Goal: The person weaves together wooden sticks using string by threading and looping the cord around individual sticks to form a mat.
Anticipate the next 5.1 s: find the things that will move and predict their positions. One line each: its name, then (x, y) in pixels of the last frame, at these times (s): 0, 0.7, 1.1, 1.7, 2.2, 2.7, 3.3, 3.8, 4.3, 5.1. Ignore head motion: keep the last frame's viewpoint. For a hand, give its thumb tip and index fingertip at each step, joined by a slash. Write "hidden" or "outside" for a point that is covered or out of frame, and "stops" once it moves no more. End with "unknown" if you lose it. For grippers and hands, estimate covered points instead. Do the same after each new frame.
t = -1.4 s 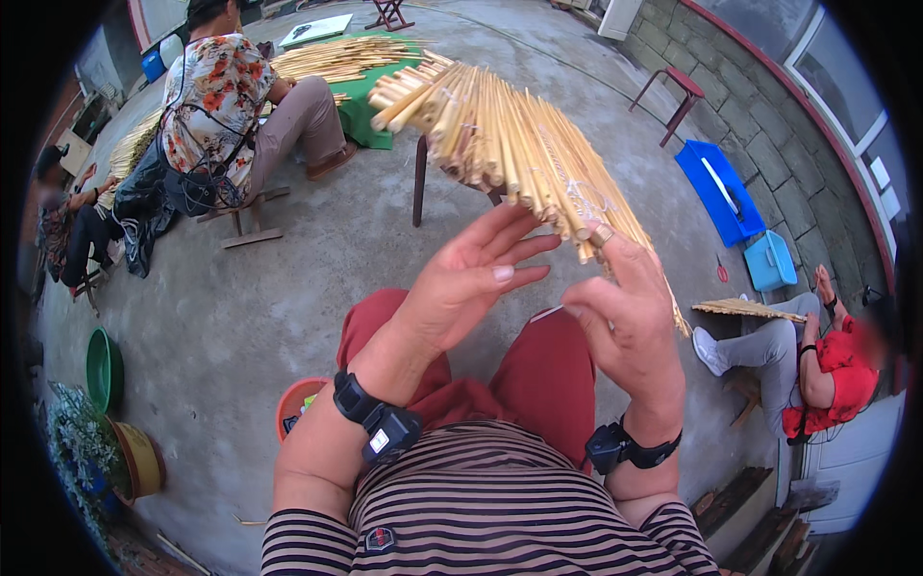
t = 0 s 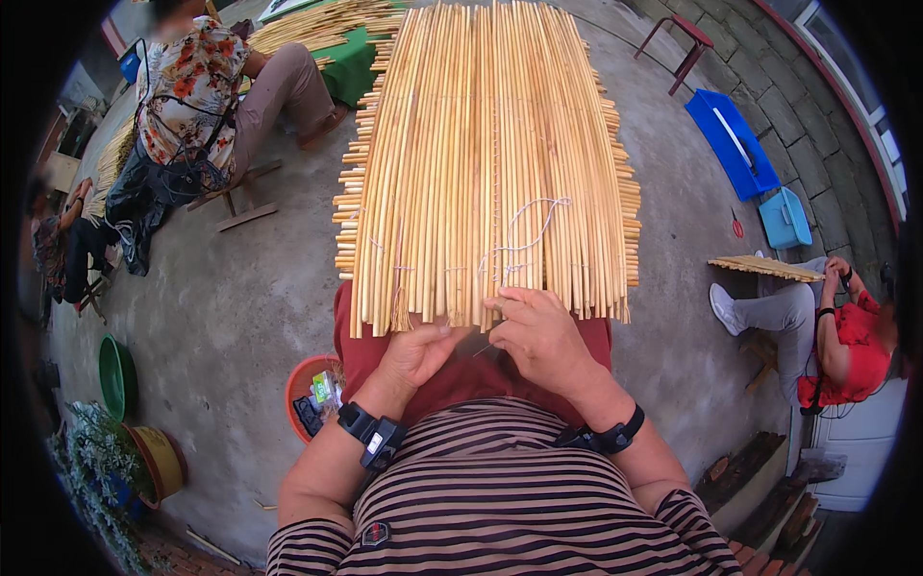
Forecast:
woven stick mat: (487, 158) (497, 167) (495, 160) (492, 163) (495, 173) (493, 178) (488, 174) (490, 175) (484, 176) (481, 178)
needle with white string: (486, 346) (511, 355) (615, 369) (581, 248) (498, 266) (484, 273) (473, 270) (479, 276) stops
left hand: (451, 330)/(450, 282) (477, 305)/(482, 283) (475, 307)/(479, 289) (477, 308)/(474, 284) (479, 310)/(476, 284) (461, 311)/(473, 288) (462, 306)/(455, 288) (461, 307)/(446, 281) (468, 313)/(469, 295) (481, 313)/(487, 298)
right hand: (503, 338)/(500, 335) (501, 401)/(507, 404) (676, 347)/(663, 343) (608, 217)/(602, 223) (516, 272)/(514, 274) (498, 288)/(499, 282) (489, 273)/(492, 271) (494, 274)/(498, 270) (499, 289)/(500, 284) (506, 284)/(502, 282)

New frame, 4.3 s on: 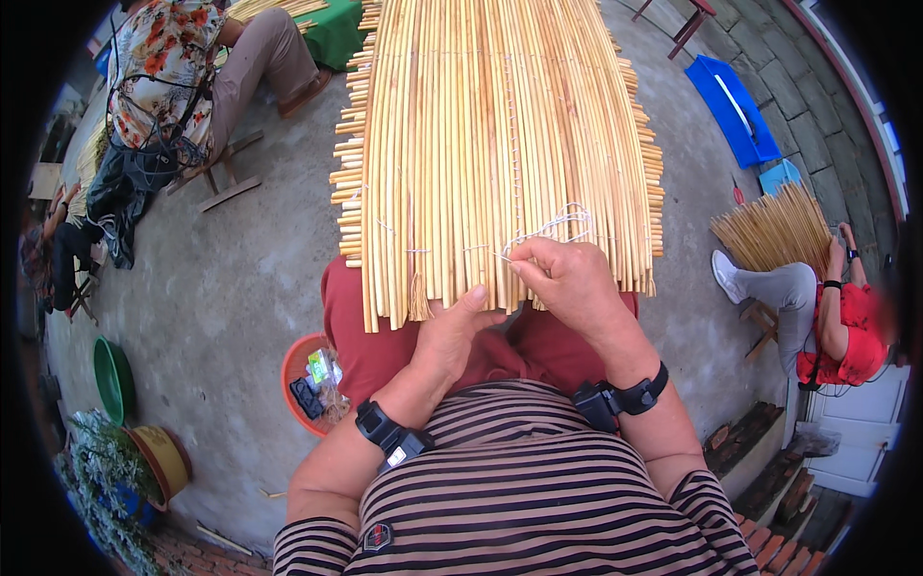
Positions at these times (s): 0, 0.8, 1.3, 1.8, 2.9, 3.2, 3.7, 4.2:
woven stick mat: (499, 137) (495, 140) (494, 140) (494, 139) (492, 135) (483, 109) (502, 20) (695, 31)
needle with white string: (508, 253) (505, 249) (505, 249) (499, 251) (483, 247) (494, 229) (556, 185) hidden
left hand: (485, 289)/(483, 267) (498, 288)/(502, 271) (499, 288)/(501, 270) (499, 287)/(501, 269) (498, 285)/(482, 260) (476, 274)/(468, 245) (512, 239)/(476, 174) (694, 226)/(727, 159)
right hand: (520, 263)/(521, 257) (530, 257)/(525, 255) (522, 252)/(528, 260) (515, 260)/(525, 262) (503, 271)/(502, 250) (507, 271)/(523, 205) (570, 238)/(562, 201) (482, 165)/(504, 123)

